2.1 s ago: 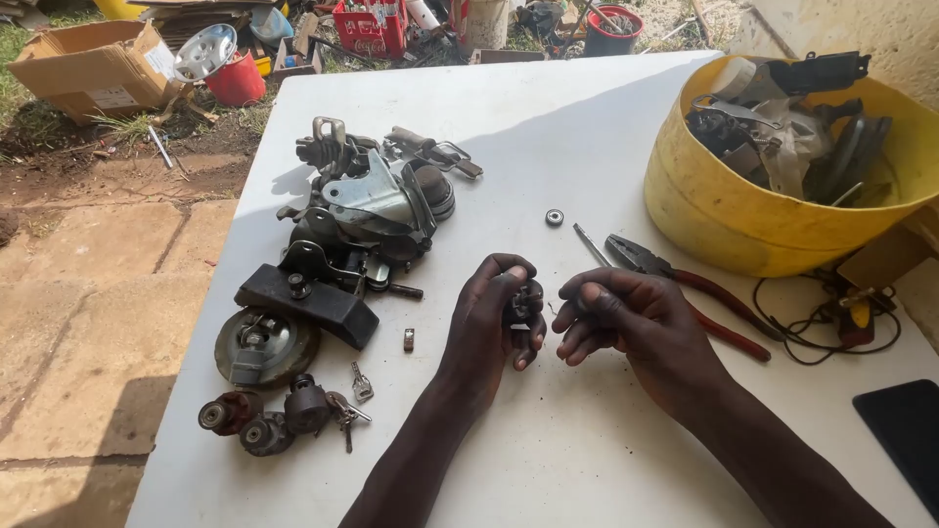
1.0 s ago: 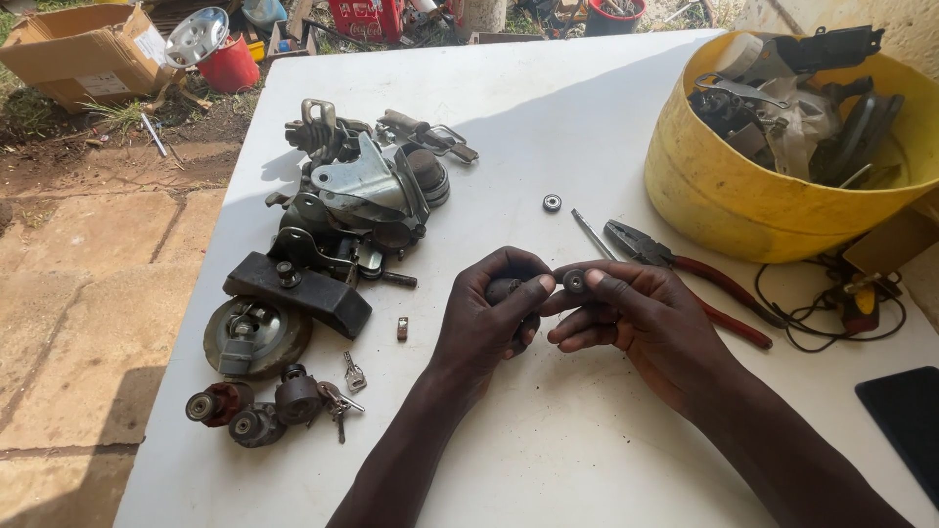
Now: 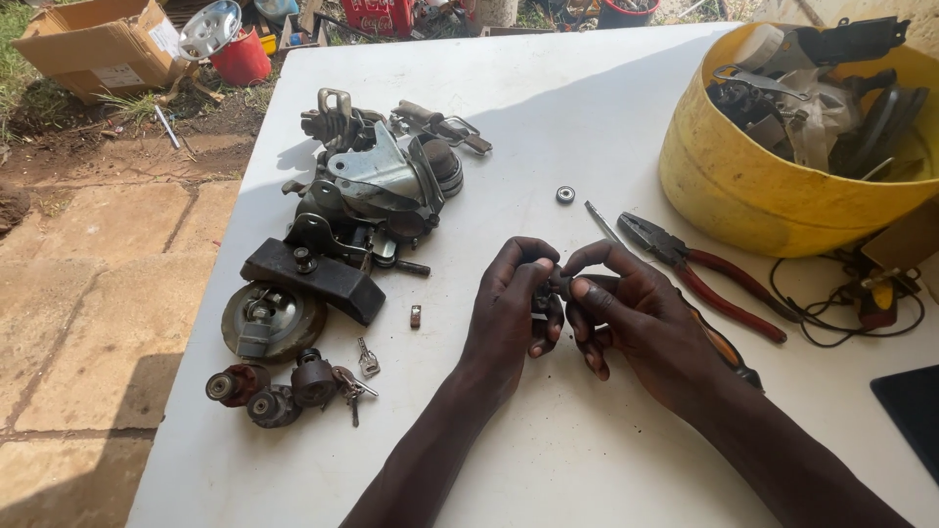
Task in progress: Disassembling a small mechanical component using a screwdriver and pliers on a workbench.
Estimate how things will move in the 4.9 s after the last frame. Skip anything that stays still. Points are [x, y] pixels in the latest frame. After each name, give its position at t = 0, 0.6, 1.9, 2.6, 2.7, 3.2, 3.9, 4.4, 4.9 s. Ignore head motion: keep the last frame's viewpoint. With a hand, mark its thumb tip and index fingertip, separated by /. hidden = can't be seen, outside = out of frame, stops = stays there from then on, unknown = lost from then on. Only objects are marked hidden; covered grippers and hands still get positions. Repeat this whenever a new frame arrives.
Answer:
dark round ignition switch body: [544, 296] [558, 289] [555, 310] [533, 295] [519, 285] [516, 283] [521, 284] [511, 271] [506, 276]
red-handled pliers: [694, 267] [694, 267] [694, 267] [694, 267] [694, 267] [678, 261] [768, 214] [694, 257] [589, 279]
left hand: [546, 266]/[558, 261] [556, 254]/[565, 263] [560, 270]/[570, 277] [541, 260]/[559, 259] [526, 255]/[538, 261] [521, 253]/[533, 259] [521, 248]/[538, 259] [501, 224]/[528, 242] [506, 240]/[519, 267]
right hand: [577, 287]/[559, 273] [599, 262]/[568, 259] [566, 311]/[556, 303] [627, 253]/[611, 235] [681, 221]/[680, 219] [692, 281]/[697, 254] [710, 223]/[761, 269] [702, 263]/[629, 191] [575, 304]/[593, 296]

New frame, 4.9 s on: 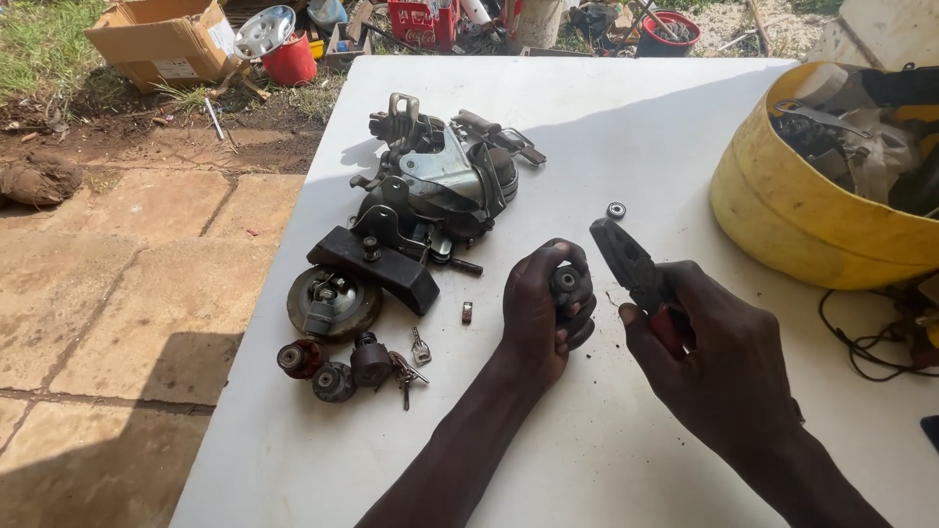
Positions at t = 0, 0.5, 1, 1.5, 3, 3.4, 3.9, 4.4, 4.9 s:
dark round ignition switch body: [565, 280] [564, 308] [549, 271] [563, 302] [554, 280] [555, 280] [556, 282] [562, 279] [577, 269]
red-handled pliers: [650, 289] [600, 306] [657, 289] [594, 306] [645, 290] [725, 294] [639, 296] [709, 246] [717, 273]
left hand: [568, 246]/[579, 272] [557, 247]/[552, 274] [550, 246]/[546, 270] [550, 251]/[556, 273] [554, 246]/[559, 266] [554, 250]/[560, 270] [556, 250]/[561, 267] [557, 246]/[560, 276] [574, 258]/[580, 253]
right hand: [632, 312]/[652, 306] [611, 333]/[618, 328] [628, 298]/[661, 312] [615, 336]/[630, 337] [648, 322]/[649, 315] [686, 295]/[688, 283] [635, 315]/[645, 317] [705, 269]/[727, 270] [717, 289]/[738, 297]

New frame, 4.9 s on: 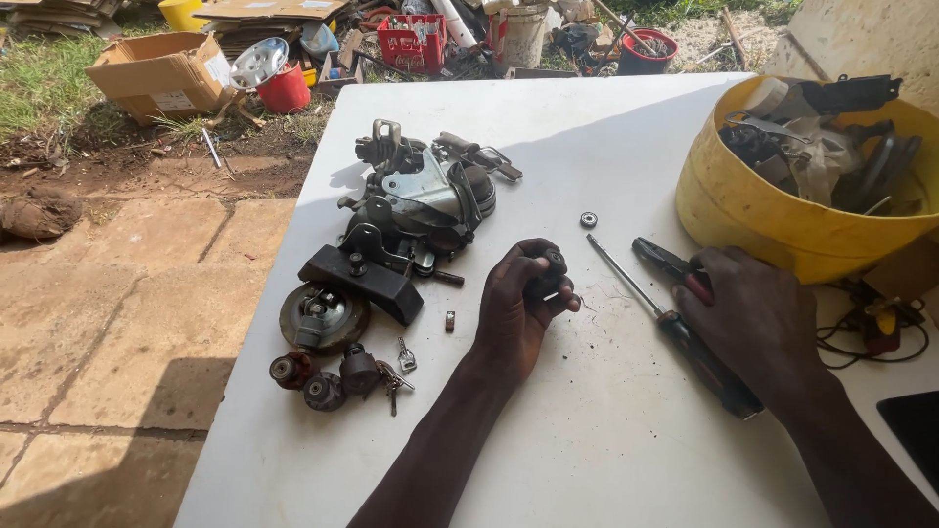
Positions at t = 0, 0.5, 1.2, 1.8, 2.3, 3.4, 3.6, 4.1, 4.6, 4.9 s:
dark round ignition switch body: [547, 273] [548, 274] [581, 296] [586, 279] [388, 332] [359, 412] [351, 414] stops
red-handled pliers: [684, 273] [674, 272] [704, 296] stops
left hand: [545, 263]/[551, 258] [542, 277]/[550, 262] [573, 285]/[588, 279] [541, 234]/[591, 257] [549, 227]/[593, 247] [546, 237]/[592, 256] [518, 255]/[567, 248] [555, 259]/[597, 269] [567, 260]/[605, 275] [565, 258]/[605, 275]
right hand: [683, 287]/[703, 295] [677, 294]/[697, 286] [602, 314]/[590, 281] [595, 307]/[604, 280] [382, 348]/[369, 321] [344, 438]/[321, 405] [459, 381]/[432, 353] [788, 174]/[765, 147] [797, 181]/[765, 152] [834, 165]/[827, 126]

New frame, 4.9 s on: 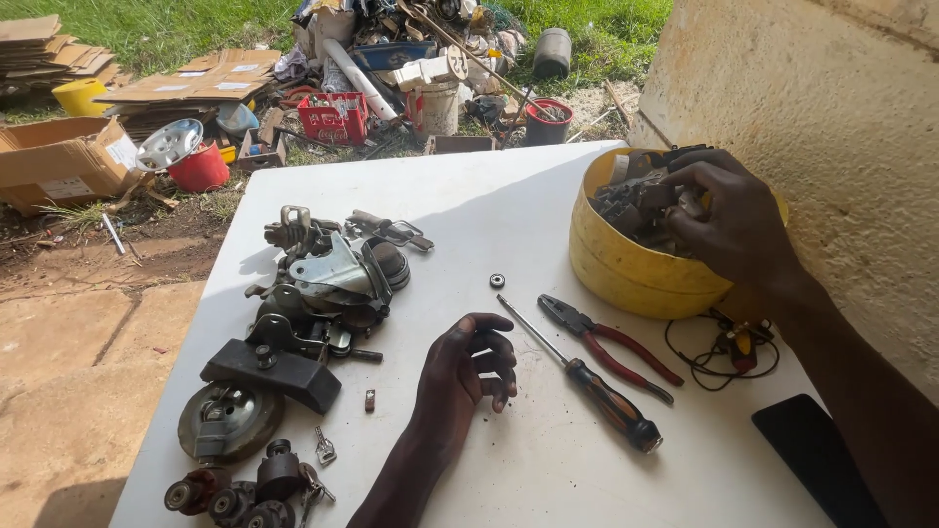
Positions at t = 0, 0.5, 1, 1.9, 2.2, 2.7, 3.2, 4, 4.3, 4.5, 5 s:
brown cylindrical ignition switch body: [681, 201] [681, 185] [515, 340] [512, 345] [493, 331] [497, 330] [495, 332] [502, 335] [499, 342] [494, 333] [490, 331]
small round metal contact plate: hidden hidden [538, 367] [545, 356] [548, 353] [549, 337] [550, 321] hidden hidden hidden hidden
left hand: [472, 322]/[512, 331] [474, 323]/[514, 333] [507, 345]/[514, 317] [526, 361]/[523, 333] [490, 336]/[502, 321] [472, 323]/[483, 309] [478, 325]/[490, 315] [493, 323]/[488, 322] [496, 322]/[496, 319] [471, 310]/[493, 319] [467, 306]/[487, 316]
right hand: [679, 217]/[668, 187] [690, 193]/[696, 178] [534, 333]/[512, 319] [521, 363]/[514, 296] [544, 351]/[535, 285] [529, 355]/[522, 322] [558, 321]/[561, 328] [503, 370]/[516, 343] [519, 373]/[519, 364] [523, 362]/[512, 360] [528, 357]/[524, 368]

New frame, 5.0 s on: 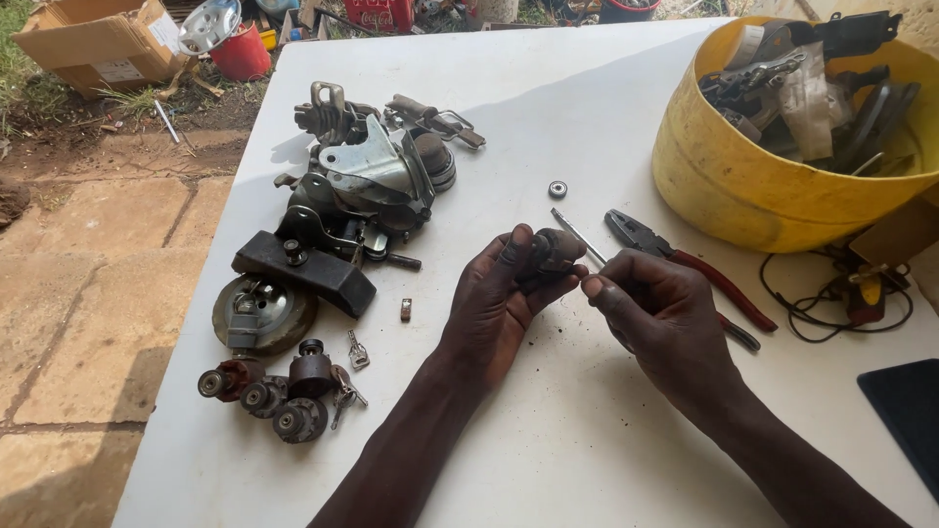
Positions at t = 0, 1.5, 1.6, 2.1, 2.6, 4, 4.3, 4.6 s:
brown cylindrical ignition switch body: [550, 255] [577, 286] [578, 287] [571, 282] [576, 279] [569, 251] [576, 263] [572, 262]
small round metal contact plate: hidden hidden hidden [708, 292] [708, 312] hidden hidden hidden
left hand: [526, 223]/[547, 237] [615, 313]/[601, 265] [615, 312]/[600, 263] [606, 313]/[590, 264] [583, 301]/[597, 256] [563, 262]/[566, 223] [582, 270]/[566, 260] [589, 283]/[587, 259]
right hand: [593, 290]/[586, 301] [596, 270]/[584, 268] [598, 268]/[591, 273] [718, 210]/[691, 236] [686, 221]/[662, 267] [582, 302]/[589, 237] [577, 289]/[606, 268] [623, 256]/[618, 220]

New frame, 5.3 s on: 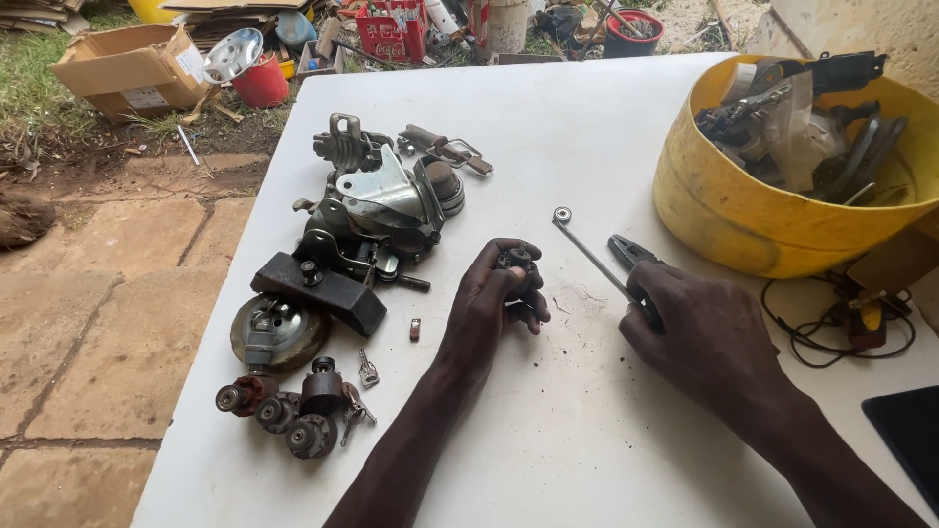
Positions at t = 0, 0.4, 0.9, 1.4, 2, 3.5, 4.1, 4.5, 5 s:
black and orange screwdriver: [637, 302] [634, 305] [588, 351] [597, 362] [547, 385] [588, 363] [580, 365] [578, 363] [586, 367]
brown cylindrical ignition switch body: [516, 271] [499, 262] [485, 263] [482, 274] [465, 273] [460, 269] [476, 267] [483, 271] [472, 289]
left hand: [518, 274]/[539, 262] [497, 268]/[519, 252] [476, 256]/[501, 240] [478, 233]/[499, 280] [443, 237]/[479, 278] [451, 227]/[486, 259] [456, 230]/[492, 262] [461, 229]/[503, 267] [479, 241]/[505, 291]
right hand: [636, 312]/[642, 309] [629, 311]/[622, 309] [583, 349]/[549, 335] [580, 359]/[545, 352] [536, 369]/[502, 361] [577, 343]/[527, 349] [557, 346]/[523, 348] [559, 353]/[538, 362] [563, 352]/[539, 358]

